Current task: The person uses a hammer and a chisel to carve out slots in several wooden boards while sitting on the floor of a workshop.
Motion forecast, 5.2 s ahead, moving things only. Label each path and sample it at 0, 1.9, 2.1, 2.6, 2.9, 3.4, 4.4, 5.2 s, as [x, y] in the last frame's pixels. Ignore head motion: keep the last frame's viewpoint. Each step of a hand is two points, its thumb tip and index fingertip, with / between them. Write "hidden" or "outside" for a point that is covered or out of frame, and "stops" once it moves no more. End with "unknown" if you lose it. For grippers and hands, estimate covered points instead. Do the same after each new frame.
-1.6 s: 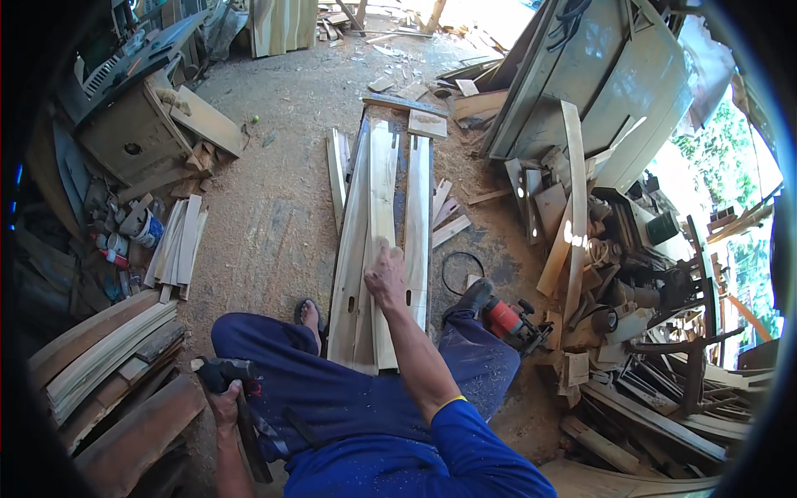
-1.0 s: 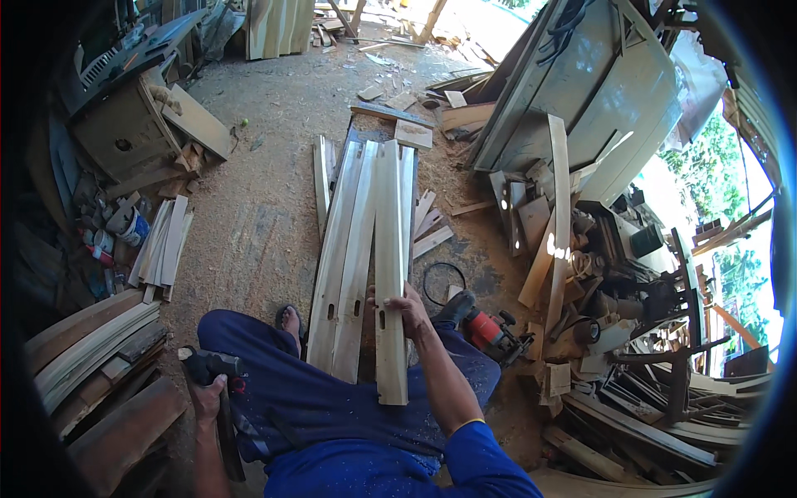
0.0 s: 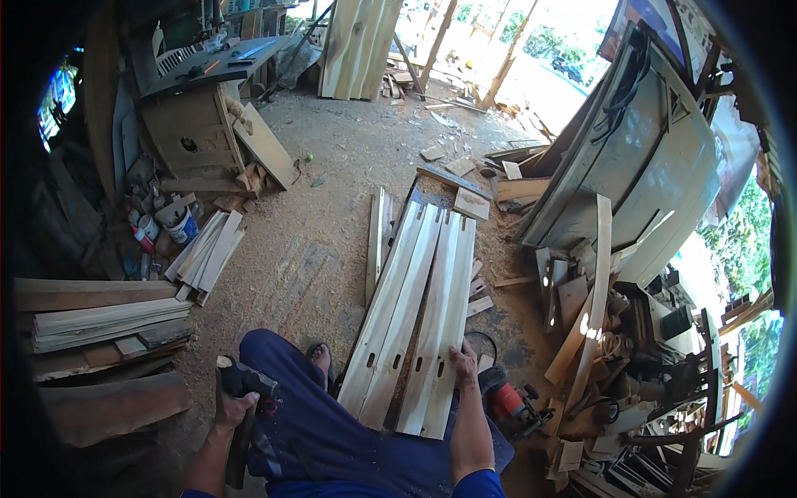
chisel with black-wrapped handle: [233, 380] [318, 323] [338, 313] [451, 325] [445, 336] [462, 323] [457, 326] [458, 334]
steel-headed hammer: [248, 417] [503, 442] [489, 451] [476, 457] [478, 453] [481, 452] [484, 453] [568, 389]
pale slotted wooden board: [453, 324] [472, 303] stops
left hand: [257, 397]/[245, 375] [351, 338]/[340, 323] [370, 321]/[358, 299] [471, 329]/[466, 319] [467, 343]/[459, 333] [481, 330]/[478, 318] [473, 328]/[475, 320] [477, 341]/[474, 336]
right hand: [455, 347]/[457, 332] [485, 433]/[488, 414] [478, 453]/[479, 442] [466, 453]/[468, 447] [469, 450]/[471, 445] [474, 448]/[474, 445] [475, 449]/[474, 446] [546, 385]/[551, 380]

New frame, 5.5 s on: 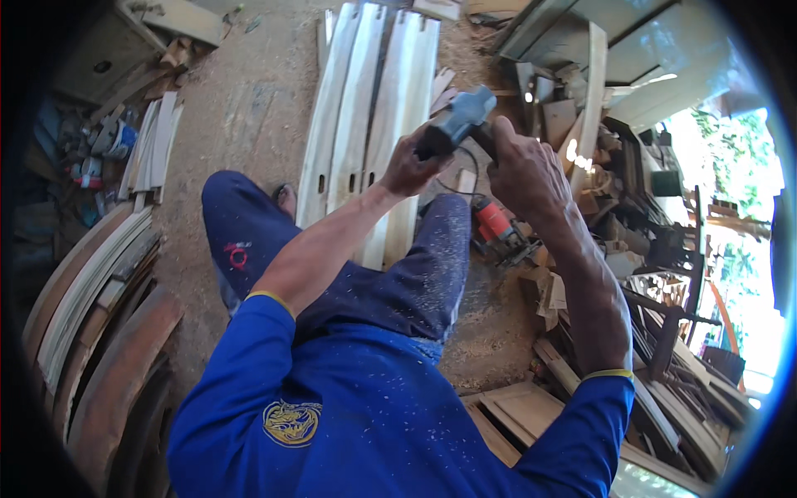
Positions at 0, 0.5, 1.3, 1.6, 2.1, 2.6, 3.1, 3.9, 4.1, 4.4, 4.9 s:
chisel with black-wrapped handle: [427, 147] [402, 161] [398, 177] [399, 173] [411, 169] [397, 178] [390, 234] [419, 131] [378, 181] [381, 176] [434, 90]
steel-headed hammer: [479, 134] [487, 112] [457, 173] [458, 169] [456, 158] [448, 186] [390, 318] [445, 290] [447, 285] stops
left hand: [452, 160]/[451, 143] [432, 177]/[431, 158] [430, 189]/[426, 175] [430, 187]/[424, 175] [428, 193]/[427, 168] [416, 204]/[422, 177] [392, 290]/[402, 284] [423, 149]/[419, 126] [401, 179]/[404, 170] [401, 173]/[404, 166] [466, 105]/[442, 94]
right hand: [504, 152]/[514, 135] [516, 138]/[530, 121] [474, 189]/[476, 176] [469, 193]/[474, 179] [453, 182]/[464, 156] [428, 188]/[424, 175] [397, 331]/[388, 308] [438, 297]/[449, 287] [440, 293]/[450, 284] stops

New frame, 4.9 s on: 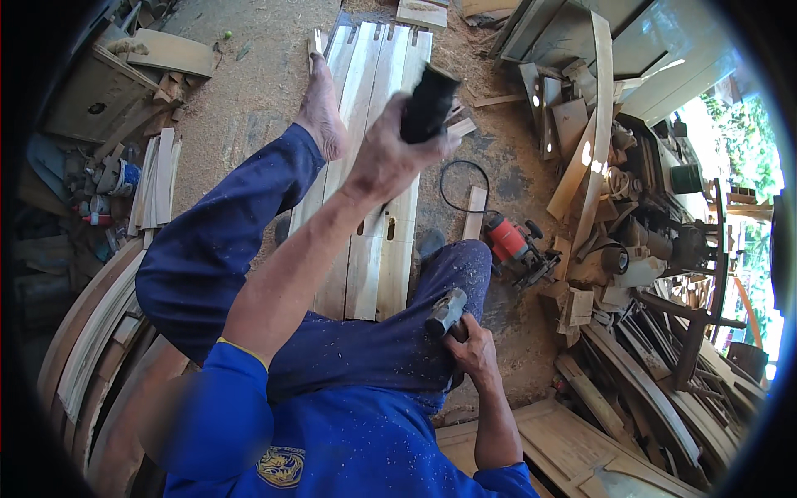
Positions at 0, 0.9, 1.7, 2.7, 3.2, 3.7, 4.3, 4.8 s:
chisel with black-wrapped handle: [417, 124] [400, 137] [401, 146] [426, 153] [429, 171] [409, 198] [398, 296] [396, 152]
steel-headed hammer: [455, 326] [453, 324] [452, 322] [453, 324] [497, 316] [489, 207] [552, 262] [467, 309]
left hand: [455, 141]/[430, 126] [427, 134]/[418, 130] [440, 148]/[426, 135] [460, 162]/[448, 134] [452, 183]/[447, 153] [438, 203]/[431, 178] [426, 277]/[416, 264] [422, 134]/[411, 150]
right hand: [446, 333]/[459, 324] [445, 333]/[460, 323] [446, 332]/[459, 322] [447, 332]/[459, 321] [486, 317]/[499, 314] [500, 239]/[522, 220] [521, 263]/[547, 249] [457, 315]/[468, 308]

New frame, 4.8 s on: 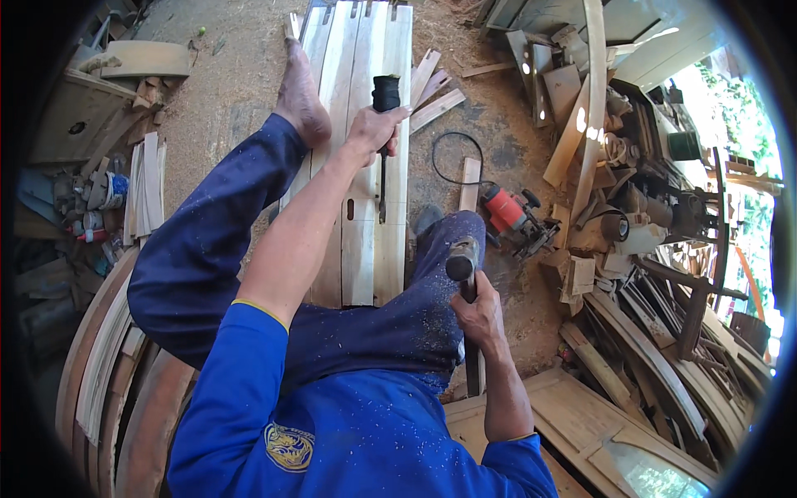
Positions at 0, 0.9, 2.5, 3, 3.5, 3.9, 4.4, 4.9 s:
chisel with black-wrapped handle: [385, 131] [339, 111] [362, 162] [357, 162] [352, 164] [355, 179] [330, 205] [347, 130]
steel-headed hammer: [468, 289] [462, 288] [411, 145] [387, 143] [400, 77] [399, 159] [386, 191] [466, 212]
left hand: [411, 111]/[400, 128] [371, 102]/[358, 115] [395, 171]/[386, 136] [394, 165]/[386, 138] [383, 174]/[382, 149] [389, 188]/[387, 160] [385, 200]/[383, 165] [379, 123]/[371, 130]
right hand: [458, 295]/[469, 287] [454, 290]/[463, 289] [422, 196]/[432, 160] [421, 171]/[435, 130] [431, 138]/[451, 100] [427, 205]/[442, 174] [416, 215]/[424, 197] [460, 222]/[475, 214]

